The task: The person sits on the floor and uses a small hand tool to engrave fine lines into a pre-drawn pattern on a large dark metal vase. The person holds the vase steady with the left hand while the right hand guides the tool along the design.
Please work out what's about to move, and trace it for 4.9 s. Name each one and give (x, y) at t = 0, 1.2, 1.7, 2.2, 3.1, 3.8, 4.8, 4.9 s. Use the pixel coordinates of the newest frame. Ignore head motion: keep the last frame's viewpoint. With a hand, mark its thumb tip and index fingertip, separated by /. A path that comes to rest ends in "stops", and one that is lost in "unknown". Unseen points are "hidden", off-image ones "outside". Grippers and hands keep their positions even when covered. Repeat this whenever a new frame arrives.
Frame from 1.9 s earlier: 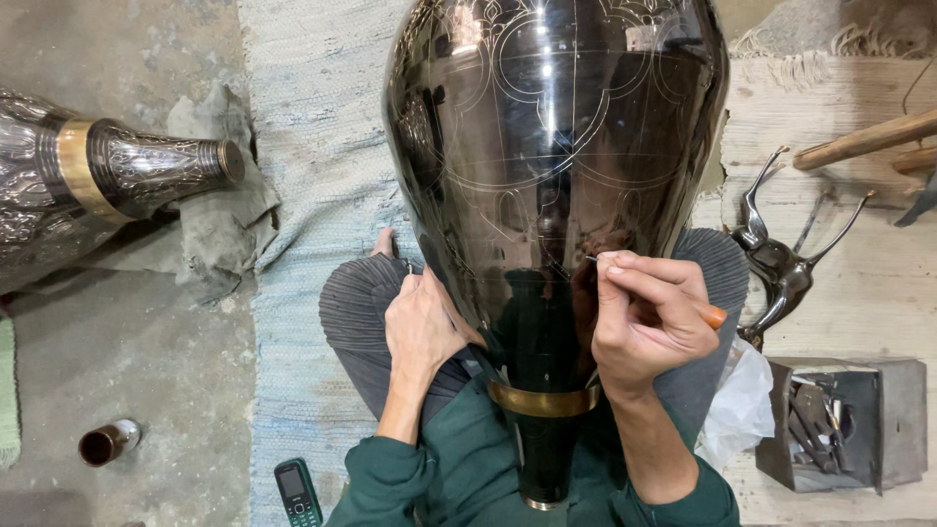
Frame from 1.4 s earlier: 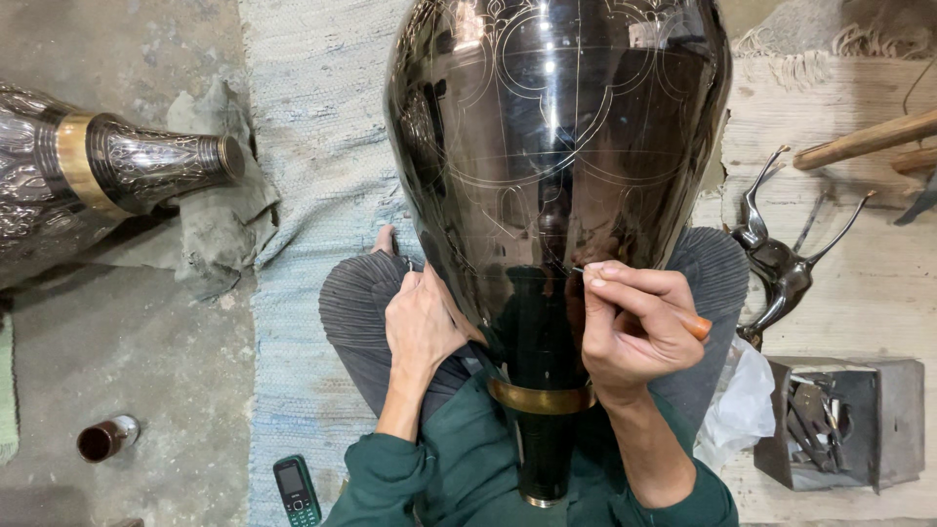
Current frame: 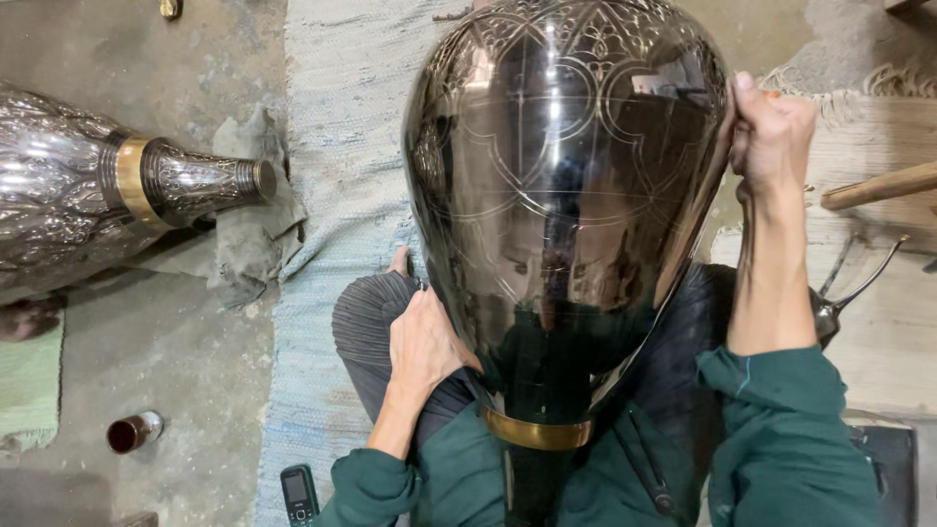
orange-handled engraving tool: hidden (653, 194) (655, 210) (661, 232) (665, 247) (662, 247) (666, 287) (664, 288)
left hand: (464, 321)/(451, 277) (454, 335)/(442, 304) (450, 332)/(444, 295) (451, 330)/(444, 297) (454, 331)/(444, 305) (455, 332)/(446, 301) (453, 332)/(444, 311) (452, 332)/(445, 310)
right hand: (743, 66)/(731, 130) (587, 212)/(586, 213) (590, 221)/(584, 217) (597, 231)/(594, 234) (599, 250)/(600, 253) (601, 256)/(596, 261) (598, 267)/(605, 278) (599, 268)/(608, 282)

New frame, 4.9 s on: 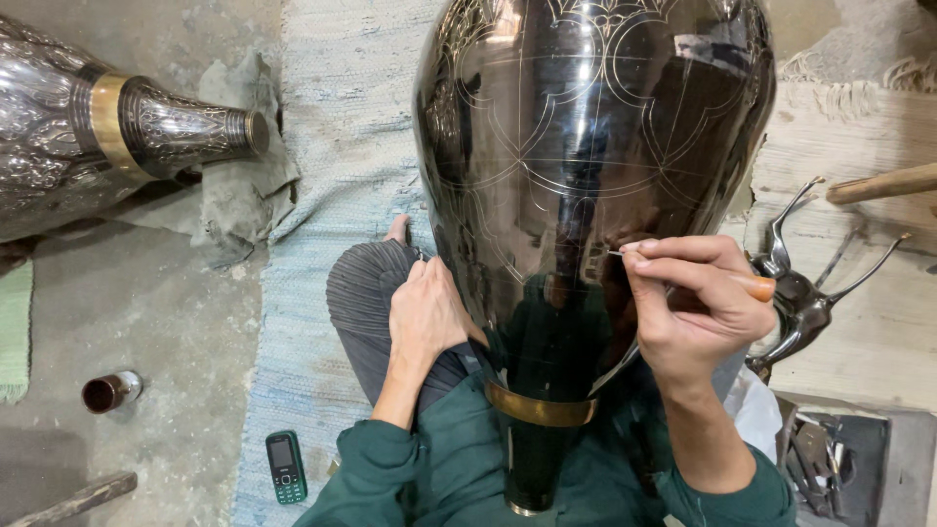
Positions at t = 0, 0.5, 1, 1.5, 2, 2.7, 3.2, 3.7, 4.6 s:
orange-handled engraving tool: (697, 272) (702, 269) (703, 264) (705, 265) (707, 270) (714, 278) (715, 281) (741, 271) (747, 248)
right hand: (627, 249)/(637, 264) (632, 244)/(643, 260) (632, 249)/(641, 257) (632, 259)/(640, 265) (636, 267)/(644, 272) (640, 274)/(650, 283) (644, 278)/(655, 288) (681, 260)/(695, 271) (701, 220)/(720, 224)

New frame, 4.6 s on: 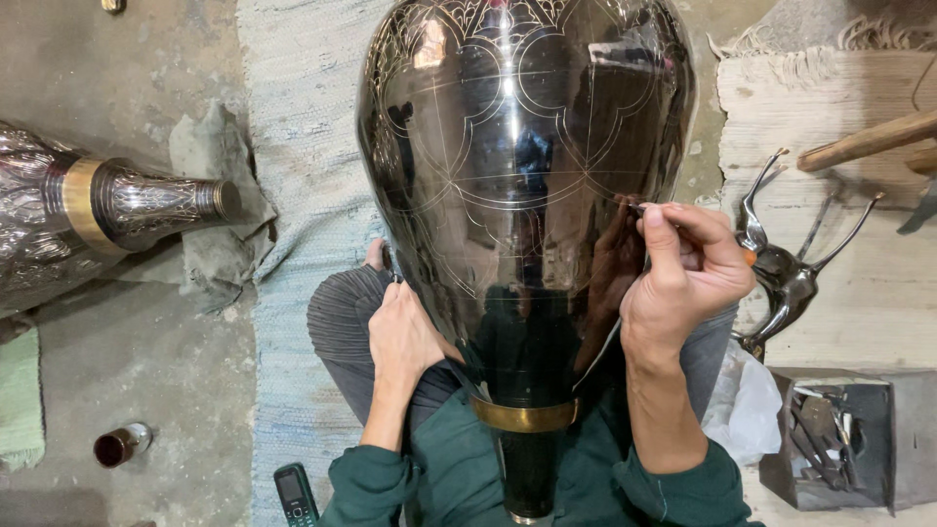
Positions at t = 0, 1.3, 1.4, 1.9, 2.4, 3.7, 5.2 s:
orange-handled engraving tool: (698, 233) (687, 253) (687, 256) (680, 272) (673, 281) (670, 293) (653, 314)
right hand: (650, 210)/(667, 212) (639, 232)/(654, 236) (637, 235)/(653, 240) (631, 249)/(647, 254) (621, 256)/(636, 260) (622, 264)/(634, 271) (595, 276)/(614, 287)

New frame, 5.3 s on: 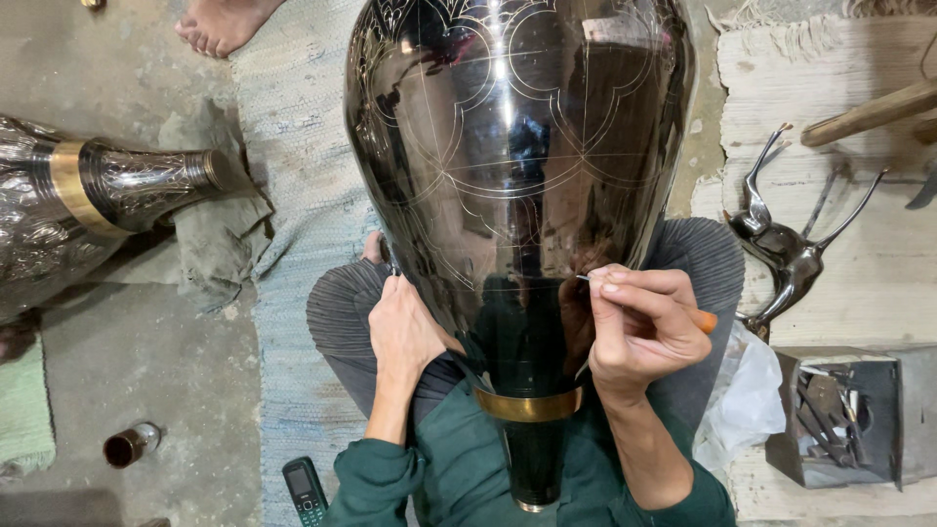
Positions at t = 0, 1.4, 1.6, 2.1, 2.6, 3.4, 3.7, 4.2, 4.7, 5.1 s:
orange-handled engraving tool: (651, 300) (734, 97) (756, 135) (610, 174) (615, 174) (623, 183) (622, 187) (631, 200) (633, 212) (632, 219)
left hand: (432, 301)/(429, 289) (410, 286)/(425, 302) (408, 285)/(422, 298) (408, 290)/(408, 293) stops
right hand: (591, 265)/(609, 275) (696, 67)/(704, 43) (684, 140)/(706, 85) (544, 191)/(544, 164) (553, 192)/(548, 194) (555, 189)/(554, 198) (560, 196)/(555, 201) (569, 206)/(564, 213) (564, 214)/(566, 220) (558, 220)/(565, 228)

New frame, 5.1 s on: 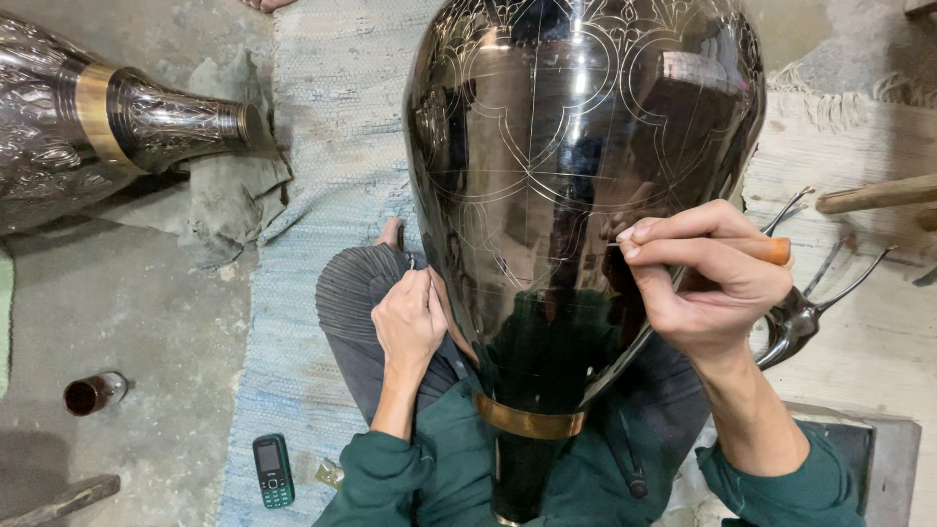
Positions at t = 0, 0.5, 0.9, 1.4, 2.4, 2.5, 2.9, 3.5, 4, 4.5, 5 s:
orange-handled engraving tool: (706, 249) (705, 250) (704, 242) (703, 228) (704, 283) (702, 285) (701, 282) (703, 278) (703, 281) (702, 282) (705, 288)
right hand: (626, 237)/(636, 246) (631, 247)/(635, 253) (639, 254)/(634, 257) (646, 253)/(640, 259) (639, 260)/(646, 273) (639, 258)/(646, 269) (638, 258)/(646, 268) (632, 261)/(642, 274) (630, 263)/(642, 276) (631, 272)/(641, 283) (633, 281)/(646, 293)

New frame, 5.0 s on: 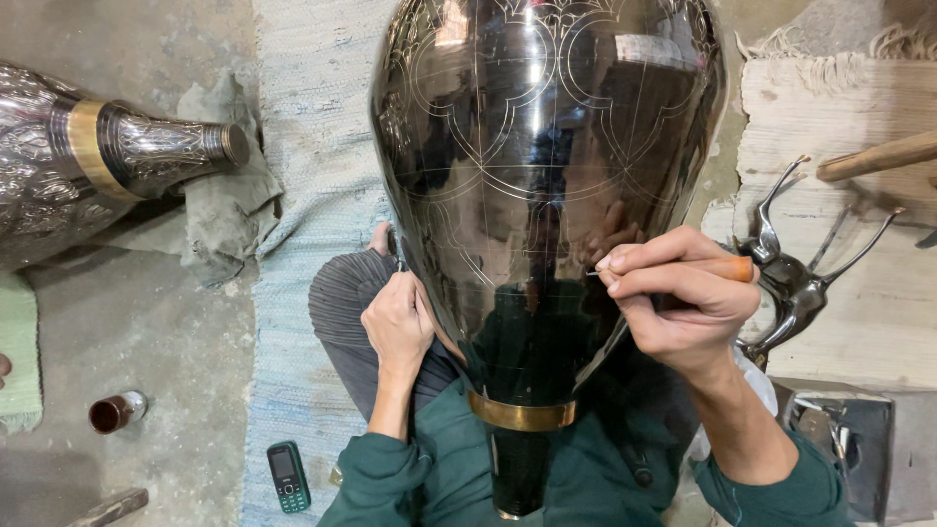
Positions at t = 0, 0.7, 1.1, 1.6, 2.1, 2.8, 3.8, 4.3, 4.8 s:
orange-handled engraving tool: (676, 271) (684, 287) (738, 255) (718, 246) (716, 246) (714, 250) (709, 269) (707, 277) (703, 279)
left hand: (418, 284)/(416, 289) (417, 285)/(417, 289) (417, 281)/(415, 270) (417, 275)/(418, 253) (416, 273)/(417, 245) (419, 273)/(414, 245) (418, 272)/(414, 252) (420, 272)/(413, 248) (419, 273)/(413, 243)
right hand: (605, 269)/(616, 280) (619, 287)/(624, 297) (684, 251)/(698, 250) (686, 225)/(702, 216) (686, 221)/(701, 218) (673, 229)/(690, 229) (667, 242)/(685, 244) (667, 249)/(681, 251) (662, 251)/(678, 253)

